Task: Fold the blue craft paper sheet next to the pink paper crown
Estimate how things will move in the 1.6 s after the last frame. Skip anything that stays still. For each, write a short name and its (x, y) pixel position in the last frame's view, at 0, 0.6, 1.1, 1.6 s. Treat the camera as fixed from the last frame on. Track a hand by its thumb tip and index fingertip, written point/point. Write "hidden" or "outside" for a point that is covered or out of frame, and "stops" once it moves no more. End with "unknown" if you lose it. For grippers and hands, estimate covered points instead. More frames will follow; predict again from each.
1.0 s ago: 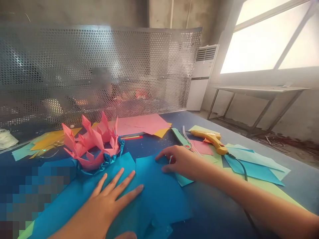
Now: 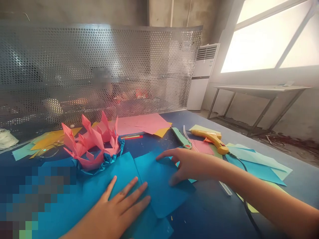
blue square of craft paper: (163, 183) (165, 182) (167, 180) (138, 153)
left hand: (139, 234)/(153, 198) (145, 233)/(160, 214) outside/(162, 221) (123, 187)/(108, 155)
right hand: (168, 185)/(157, 158) (173, 184)/(160, 159) (175, 181)/(161, 157) (161, 158)/(142, 147)

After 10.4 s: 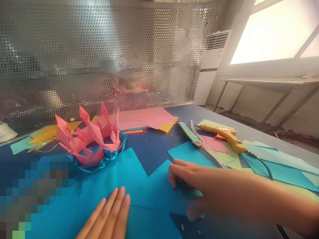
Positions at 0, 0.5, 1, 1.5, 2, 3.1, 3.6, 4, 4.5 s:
blue square of craft paper: (162, 190) (156, 191) (152, 186) (154, 214) (145, 224) (150, 230) (149, 230) (150, 230) (152, 226)
right hand: (197, 206)/(178, 192) (188, 230)/(177, 184) (157, 169)/(152, 163) (149, 189)/(147, 183) outside (159, 214)/(144, 226) (161, 214)/(144, 227) outside/(143, 224) outside/(148, 218)

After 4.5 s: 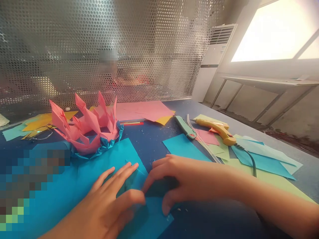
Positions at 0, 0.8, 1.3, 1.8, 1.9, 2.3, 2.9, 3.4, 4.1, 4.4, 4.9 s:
blue square of craft paper: (146, 204) (147, 199) (148, 198) (147, 198) (147, 198) (149, 200) (141, 215) (142, 214) (139, 205) (143, 208) (145, 198)
left hand: (127, 206)/(142, 198) (133, 228)/(160, 210) (130, 232)/(158, 209) (127, 226)/(162, 213) (125, 224)/(160, 213) unknown
right hand: (159, 215)/(143, 198) (172, 209)/(147, 185) (184, 210)/(150, 179) (168, 211)/(146, 175) (170, 212)/(148, 175) (192, 204)/(151, 176) (146, 200)/(141, 205) (150, 193)/(146, 202) (143, 175)/(143, 173) (142, 185)/(140, 188) (153, 166)/(157, 179)

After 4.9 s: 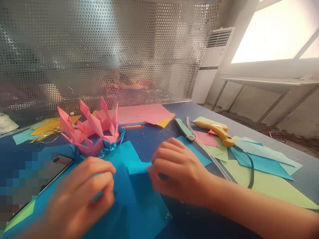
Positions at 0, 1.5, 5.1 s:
blue square of craft paper: (145, 196) (139, 207) (136, 209)
left hand: (142, 200)/(133, 180) (131, 191)/(127, 196) (135, 206)/(130, 201)
right hand: (152, 167)/(156, 178) (134, 192)/(130, 186) (140, 195)/(131, 204)

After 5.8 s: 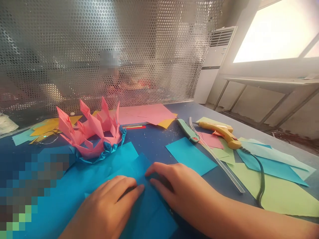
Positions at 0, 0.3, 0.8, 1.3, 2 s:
left hand: (128, 197)/(144, 188) (127, 203)/(144, 188) (122, 203)/(145, 191) (130, 208)/(146, 196) (140, 214)/(157, 207)
right hand: (155, 180)/(147, 180) (155, 182)/(147, 182) (157, 185)/(147, 185) (153, 188)/(147, 183) (159, 188)/(159, 195)

